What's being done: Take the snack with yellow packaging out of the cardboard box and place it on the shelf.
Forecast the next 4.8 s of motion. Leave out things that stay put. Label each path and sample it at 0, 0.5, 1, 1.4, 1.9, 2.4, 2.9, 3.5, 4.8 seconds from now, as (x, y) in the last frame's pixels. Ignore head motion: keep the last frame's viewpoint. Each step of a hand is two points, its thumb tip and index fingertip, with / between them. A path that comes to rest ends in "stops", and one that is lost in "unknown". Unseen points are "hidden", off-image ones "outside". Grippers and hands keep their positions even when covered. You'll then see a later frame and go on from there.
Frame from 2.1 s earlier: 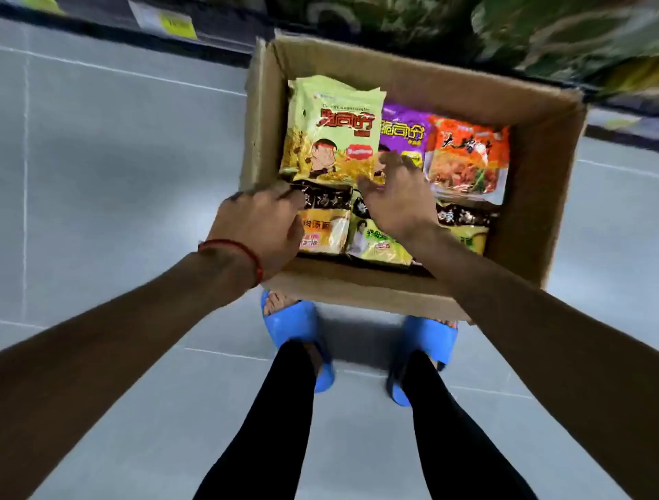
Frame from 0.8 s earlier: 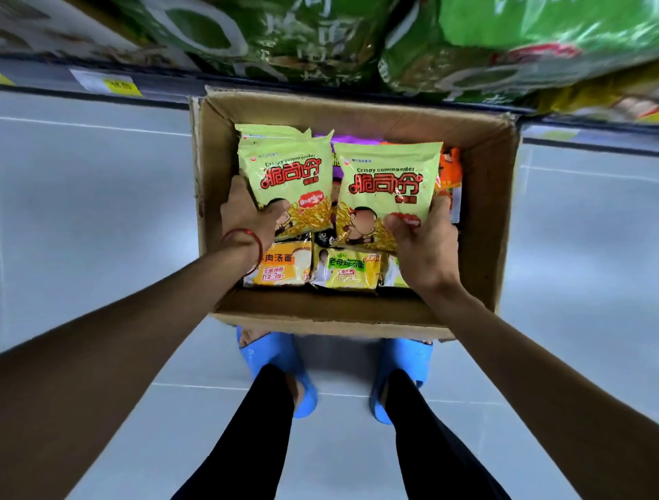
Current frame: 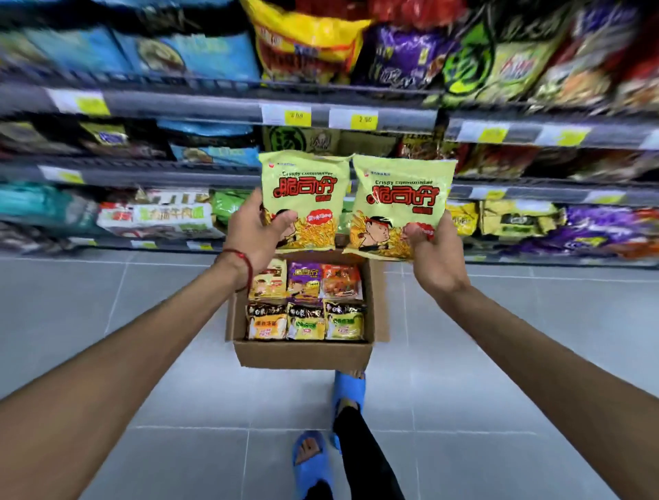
yellow snack packet: (398, 207) outside hidden hidden hidden hidden hidden hidden hidden
yellow snack packet: (303, 201) outside hidden hidden hidden hidden hidden hidden hidden
left hand: (293, 210)/(285, 198) outside unknown
right hand: (413, 223)/(415, 213) outside unknown

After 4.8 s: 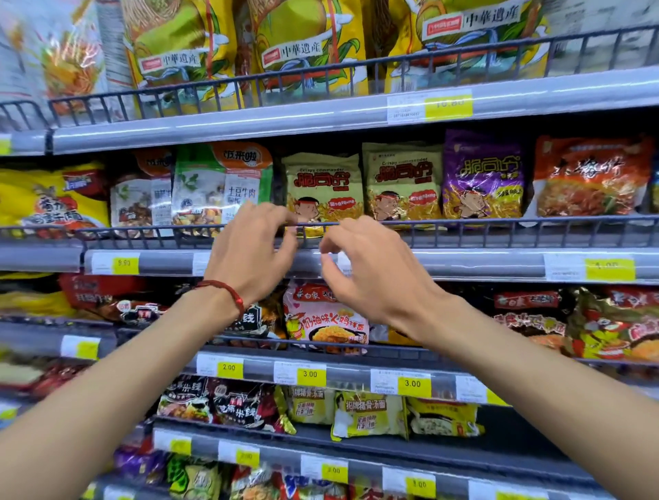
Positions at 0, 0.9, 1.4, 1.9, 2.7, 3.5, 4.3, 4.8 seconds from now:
left hand: (293, 226)/(294, 226) outside outside outside outside outside outside outside
right hand: (325, 255)/(330, 257) outside outside outside outside outside outside outside

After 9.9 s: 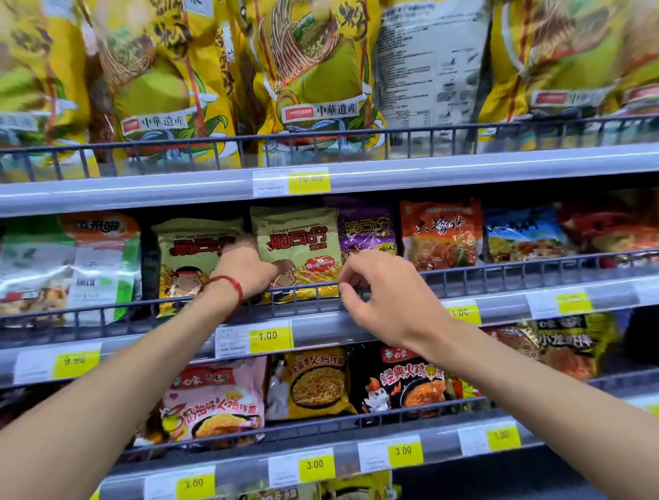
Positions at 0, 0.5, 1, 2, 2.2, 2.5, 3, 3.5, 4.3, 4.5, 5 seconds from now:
left hand: (297, 258)/(260, 259) (217, 368)/(207, 351) outside outside outside outside outside outside outside outside outside
right hand: (343, 285)/(345, 290) (265, 398)/(276, 388) outside outside outside outside outside outside outside outside outside

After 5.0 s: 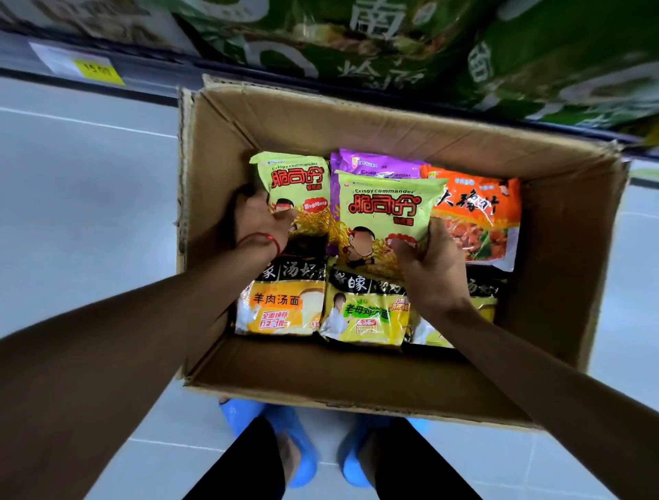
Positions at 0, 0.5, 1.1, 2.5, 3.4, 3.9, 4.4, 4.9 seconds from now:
yellow snack packet: (385, 224) (491, 234) hidden hidden hidden hidden hidden hidden
yellow snack packet: (295, 193) (282, 236) hidden hidden hidden hidden hidden hidden
left hand: (297, 212)/(277, 203) (276, 292)/(252, 241) unknown
right hand: (397, 239)/(407, 235) (550, 274)/(566, 228) unknown

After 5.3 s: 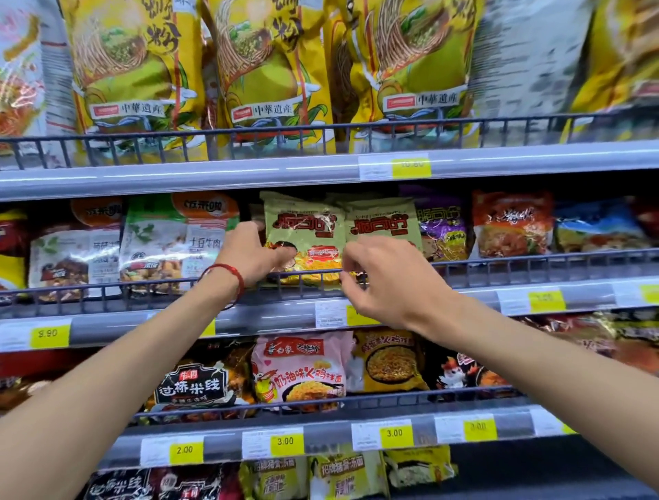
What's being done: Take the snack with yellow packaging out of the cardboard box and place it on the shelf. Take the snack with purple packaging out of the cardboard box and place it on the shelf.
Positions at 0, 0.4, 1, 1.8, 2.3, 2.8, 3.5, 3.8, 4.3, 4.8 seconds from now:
left hand: (302, 248)/(272, 237) (285, 254)/(263, 237) outside outside outside outside outside outside outside outside
right hand: (345, 274)/(354, 277) (339, 306)/(347, 305) outside outside outside outside outside outside outside outside

